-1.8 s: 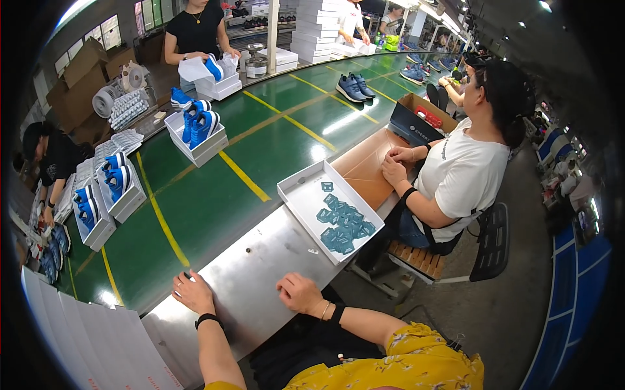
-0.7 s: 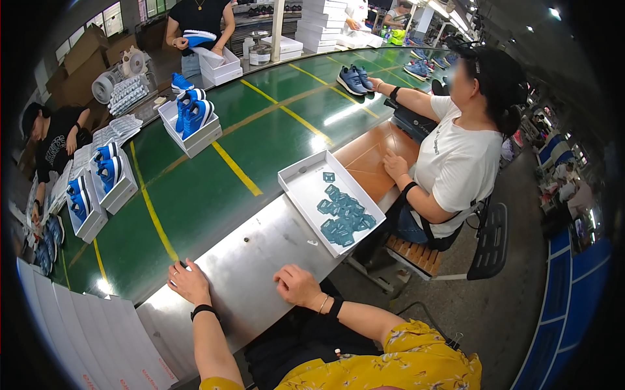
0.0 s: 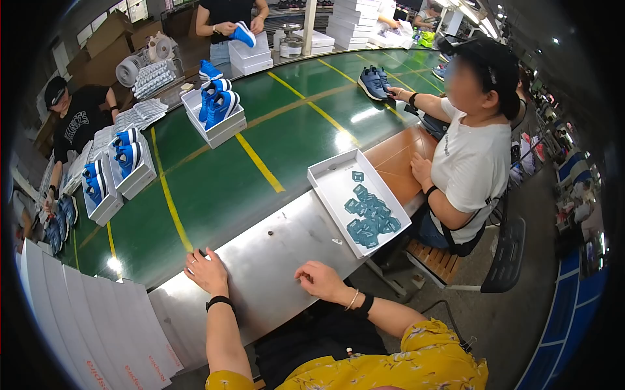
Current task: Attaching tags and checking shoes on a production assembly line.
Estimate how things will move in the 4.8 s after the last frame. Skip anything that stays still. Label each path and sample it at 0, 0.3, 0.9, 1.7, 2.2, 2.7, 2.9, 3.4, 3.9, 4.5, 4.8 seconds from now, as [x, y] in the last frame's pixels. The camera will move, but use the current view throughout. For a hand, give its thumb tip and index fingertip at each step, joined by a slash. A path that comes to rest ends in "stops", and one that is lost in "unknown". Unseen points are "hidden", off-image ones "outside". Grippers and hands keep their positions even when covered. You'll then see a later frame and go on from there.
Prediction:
blue strap sneaker: [381, 82] [381, 82] [308, 117] [280, 143] [291, 249] [306, 246] stops
small teal tag: [358, 176] [358, 176] [358, 176] [358, 176] [358, 176] [370, 166] [373, 168] [370, 167] [320, 219] [292, 210] [296, 211]
left hand: [207, 251]/[197, 252] [207, 250]/[197, 251] [214, 249]/[202, 249] [223, 247]/[210, 245] [223, 241]/[210, 242] [224, 239]/[211, 240] unknown
right hand: [303, 279]/[300, 277] [298, 282]/[296, 276] [281, 136]/[286, 123] [272, 153]/[272, 141] [319, 285]/[313, 279] [370, 172]/[370, 161] [373, 175]/[373, 162] [371, 168]/[374, 164] [320, 213]/[322, 223] [307, 213]/[297, 206] [305, 213]/[295, 205]

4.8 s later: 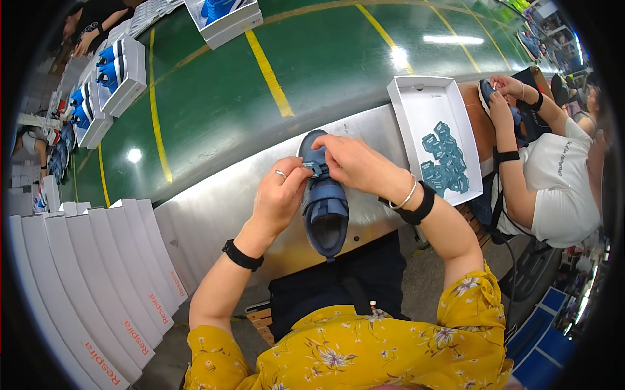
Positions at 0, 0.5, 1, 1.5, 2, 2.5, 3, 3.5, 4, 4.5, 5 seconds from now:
small teal tag: [314, 170] [318, 159] [321, 155] [325, 155] [325, 151] [330, 146] [328, 151] [325, 155] [327, 148] stops
left hand: [302, 177]/[308, 171] [308, 175]/[314, 168] [316, 169]/[320, 161] [319, 166]/[318, 158] [317, 168]/[319, 161] [320, 160]/[317, 156] [320, 164]/[314, 162] [319, 170]/[313, 166] [315, 156]/[314, 143] [314, 155]/[308, 144] [317, 158]/[305, 144]
right hand: [329, 160]/[318, 146] [332, 165]/[330, 147] [333, 167]/[334, 149] [337, 163]/[337, 152] [331, 166]/[331, 154] [336, 160]/[337, 154] [331, 164]/[334, 158] [331, 165]/[333, 158] [334, 159]/[335, 152] [333, 162]/[329, 154] [332, 162]/[330, 155]

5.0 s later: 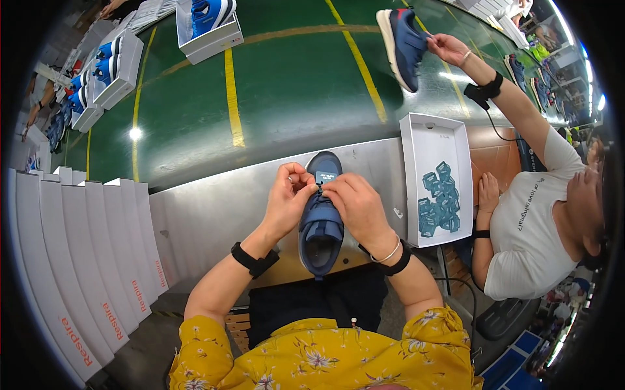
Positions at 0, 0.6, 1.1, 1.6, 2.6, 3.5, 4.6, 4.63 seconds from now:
blue strap sneaker: [321, 215] [321, 215] [321, 215] [321, 215] [321, 213] [385, 71] [294, 17] [293, 16]
small teal tag: [325, 178] [328, 177] [329, 178] [328, 182] [326, 188] [384, 80] [290, 22] [291, 20]
left hand: [314, 186]/[303, 170] [319, 188]/[316, 175] [327, 190]/[321, 182] [321, 175]/[313, 169] [335, 161]/[323, 157] [377, 95]/[377, 97] [294, 41]/[299, 46] [294, 44]/[300, 49]
right hand: [328, 194]/[328, 187] [334, 190]/[337, 183] [343, 195]/[342, 189] [345, 197]/[343, 189] [344, 210]/[344, 202] [349, 216]/[347, 210] [346, 219]/[344, 214] [345, 219]/[343, 213]

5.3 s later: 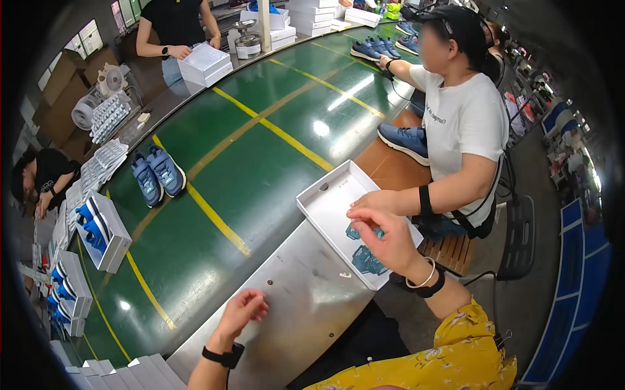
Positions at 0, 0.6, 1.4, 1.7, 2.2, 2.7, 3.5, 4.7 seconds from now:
blue strap sneaker: [404, 142] [404, 142] [404, 152] [397, 158] [399, 158] [343, 143] [252, 309] [256, 310]
blue strap sneaker: [366, 52] [366, 52] [418, 132] [412, 137] [411, 137] [369, 96] [282, 292] [287, 288]
small teal tag: hidden hidden hidden hidden hidden hidden [367, 219] [382, 206]
left hand: [261, 297]/[264, 296] [265, 308]/[270, 308] [267, 306]/[272, 305] [265, 303]/[271, 303] [267, 298]/[273, 298] [283, 302]/[277, 291] [262, 330]/[236, 315] [288, 307]/[280, 296]
right hand: [353, 235]/[347, 227] [312, 179]/[310, 153] [435, 143]/[435, 136] [430, 143]/[432, 142] [422, 160]/[431, 153] [386, 141]/[397, 134] [371, 221]/[367, 214] [383, 209]/[383, 199]

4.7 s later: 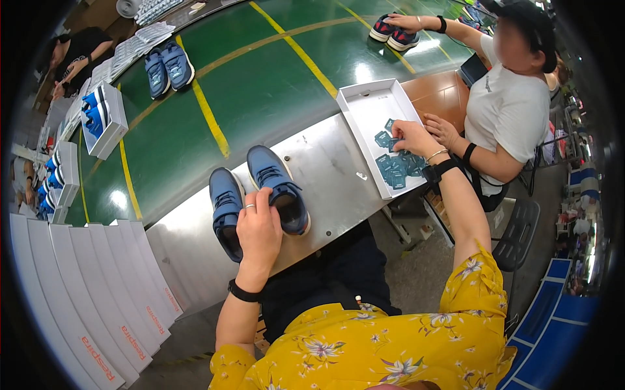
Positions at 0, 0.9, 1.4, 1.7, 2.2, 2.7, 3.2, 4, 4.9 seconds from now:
blue strap sneaker: [278, 189] [299, 188] [297, 186] [310, 188] stops
small teal tag: [394, 144] [294, 179] [281, 204] [285, 188] [297, 179] [298, 176] [300, 175] [299, 170] [302, 166]
left hand: [273, 208]/[269, 190] [297, 184]/[290, 164] [285, 206]/[279, 199] [283, 193]/[279, 185] [288, 186]/[291, 180] [291, 187]/[295, 178] [296, 188]/[299, 176] [300, 180]/[297, 172] [291, 176]/[289, 171]
right hand: [396, 148]/[398, 137] [304, 171]/[294, 165] [325, 204]/[309, 175] [342, 210]/[327, 189] [311, 175]/[298, 163] [312, 178]/[306, 164] [312, 179]/[311, 165] [313, 177]/[314, 168] [310, 173]/[307, 166]

